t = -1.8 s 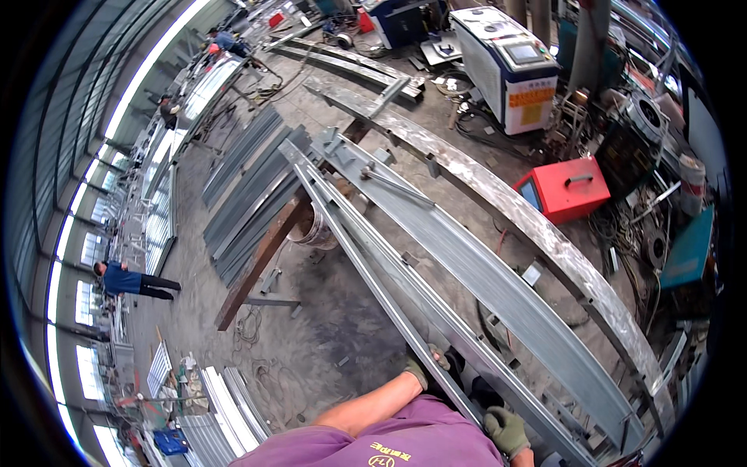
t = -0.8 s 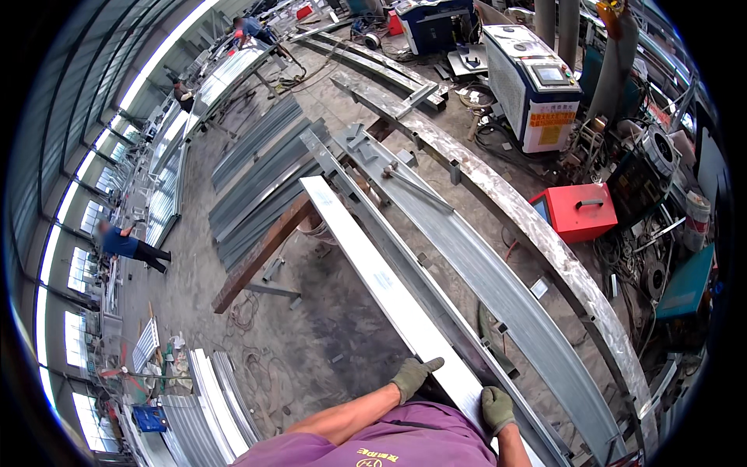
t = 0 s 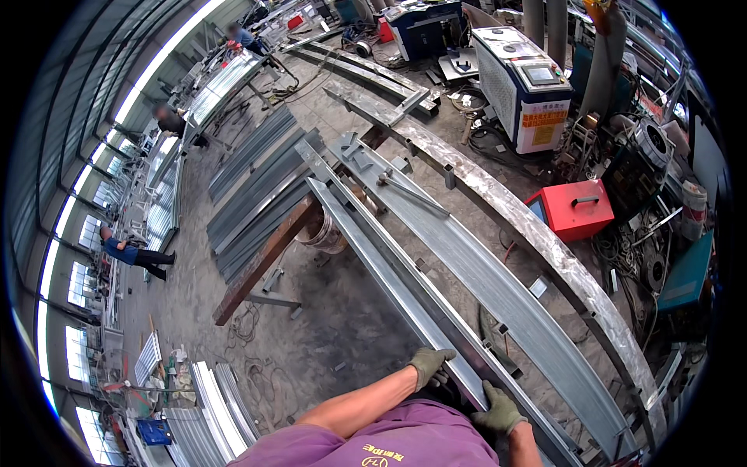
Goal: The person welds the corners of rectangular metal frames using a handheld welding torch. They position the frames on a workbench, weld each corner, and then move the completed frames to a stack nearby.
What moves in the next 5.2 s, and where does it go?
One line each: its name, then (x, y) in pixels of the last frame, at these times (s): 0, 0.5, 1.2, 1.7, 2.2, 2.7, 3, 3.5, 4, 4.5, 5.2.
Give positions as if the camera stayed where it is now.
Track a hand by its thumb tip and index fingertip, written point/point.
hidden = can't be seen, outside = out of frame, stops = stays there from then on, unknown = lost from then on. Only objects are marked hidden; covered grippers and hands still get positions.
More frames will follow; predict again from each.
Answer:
long galvanized steel channel: (434, 340) (436, 339) (472, 389) (476, 367) (493, 377) (525, 402) (530, 422) (545, 425) (546, 443) (550, 453) (540, 445)
left hand: (455, 350)/(446, 365) (454, 345)/(448, 356) (435, 326)/(420, 337) (433, 307)/(420, 317) (447, 336)/(438, 340) (555, 436)/(568, 421) (555, 452)/(570, 440) (558, 438)/(565, 427) (555, 440)/(561, 433) (552, 450)/(563, 441) (554, 453)/(563, 442)
right hand: (471, 418)/(490, 382) (475, 409)/(480, 378) (492, 421)/(496, 414) (492, 401)/(492, 398) (522, 424)/(522, 421) (527, 446)/(536, 440) (523, 462)/(528, 455) outside outside outside outside

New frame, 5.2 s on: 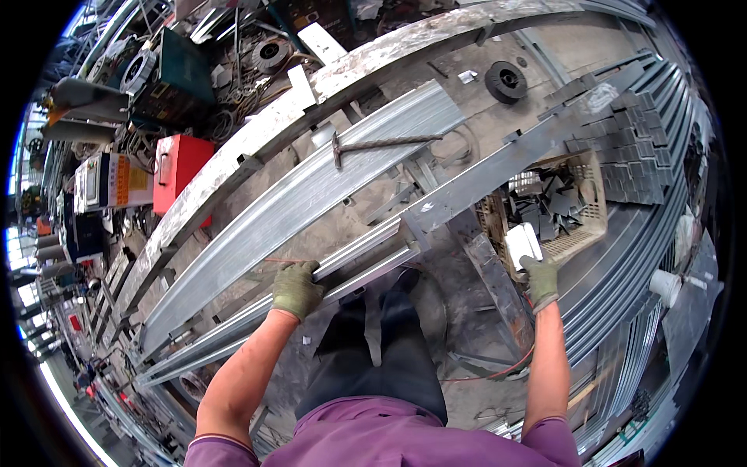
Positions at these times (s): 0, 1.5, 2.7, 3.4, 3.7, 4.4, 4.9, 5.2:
long galvanized steel channel: (259, 333) (260, 331) (260, 329) (267, 331) (273, 327) (273, 323) (282, 326) (285, 330)
small flat metal plate: (523, 245) (416, 227) (413, 233) (411, 231) (411, 230) (406, 231) (398, 230) (393, 232)
left hand: (324, 283)/(318, 266) (330, 285)/(323, 270) (330, 284)/(324, 264) (381, 281)/(376, 260) (401, 279)/(402, 243) (395, 274)/(407, 237) (380, 271)/(397, 236) (380, 275)/(391, 237)
right hand: (523, 257)/(524, 250) (408, 235)/(422, 229) (419, 243)/(416, 229) (417, 241)/(416, 230) (417, 241)/(415, 229) (418, 255)/(410, 235) (445, 270)/(439, 259) (450, 318)/(446, 311)

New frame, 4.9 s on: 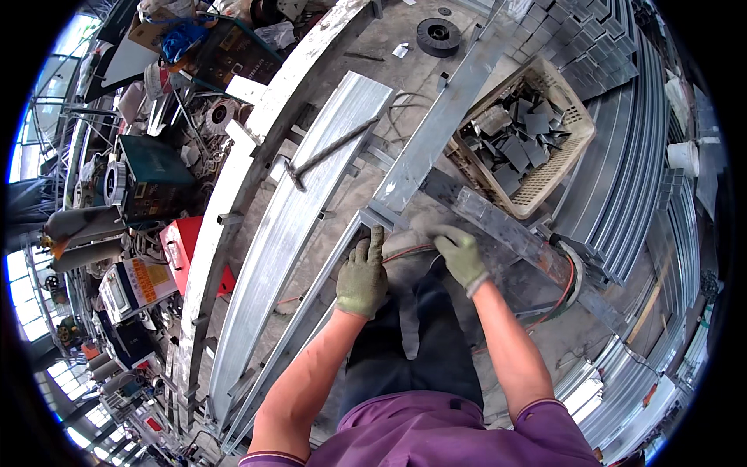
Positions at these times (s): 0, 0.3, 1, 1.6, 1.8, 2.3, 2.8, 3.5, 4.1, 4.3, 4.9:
long galvanized steel channel: (302, 347) (305, 350) (298, 353) (291, 354) (286, 355) (290, 343) (296, 355) stops
left hand: (377, 266)/(375, 226) (378, 270)/(371, 230) (382, 265)/(380, 228) (381, 264)/(368, 233) (337, 277)/(311, 252) (340, 280)/(327, 267) (365, 287)/(352, 275) (368, 283)/(350, 262) (350, 266)/(342, 248) (352, 264)/(344, 251) (354, 254)/(338, 229)
right hand: (440, 239)/(431, 232) (471, 284)/(465, 279) (454, 271)/(451, 265) (391, 224)/(390, 217) (392, 224)/(391, 217) (388, 225)/(387, 217) (388, 225)/(385, 219) (397, 241)/(392, 216) (388, 235)/(385, 214) (391, 236)/(388, 214) (410, 235)/(388, 209)

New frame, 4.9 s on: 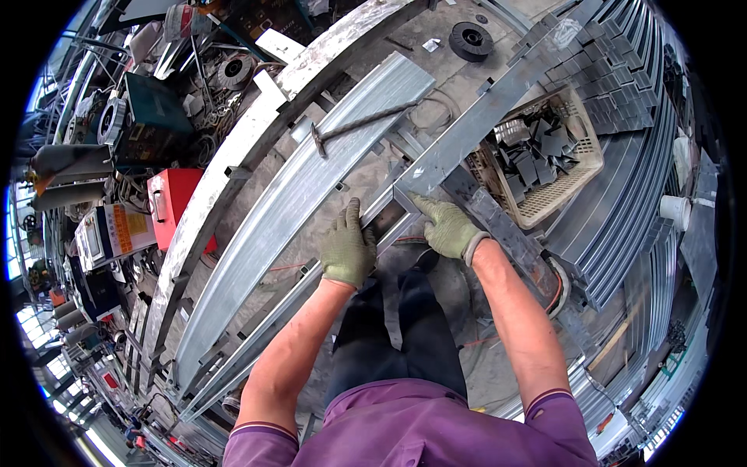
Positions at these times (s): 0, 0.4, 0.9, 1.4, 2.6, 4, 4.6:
long galvanized steel channel: (288, 327) (286, 326) (291, 309) (324, 318) (295, 310) (275, 319) (272, 327)
small flat metal plate: (405, 201) (407, 200) (402, 201) (381, 206) (391, 201) (396, 198) (397, 198)
silver handheld welding torch: (545, 255) (545, 255) (545, 255) (545, 255) (585, 244) (618, 336) (515, 266)
left hand: (368, 231)/(357, 203) (399, 246)/(392, 204) (399, 239)/(408, 202) (369, 242)/(374, 204) (383, 237)/(388, 202) (405, 232)/(412, 195) (406, 234)/(412, 196)
right hand: (430, 222)/(412, 193) (429, 222)/(413, 193) (415, 227)/(408, 196) (537, 254)/(539, 252) (574, 316)/(573, 312) (554, 340)/(571, 320) (474, 299)/(485, 280)

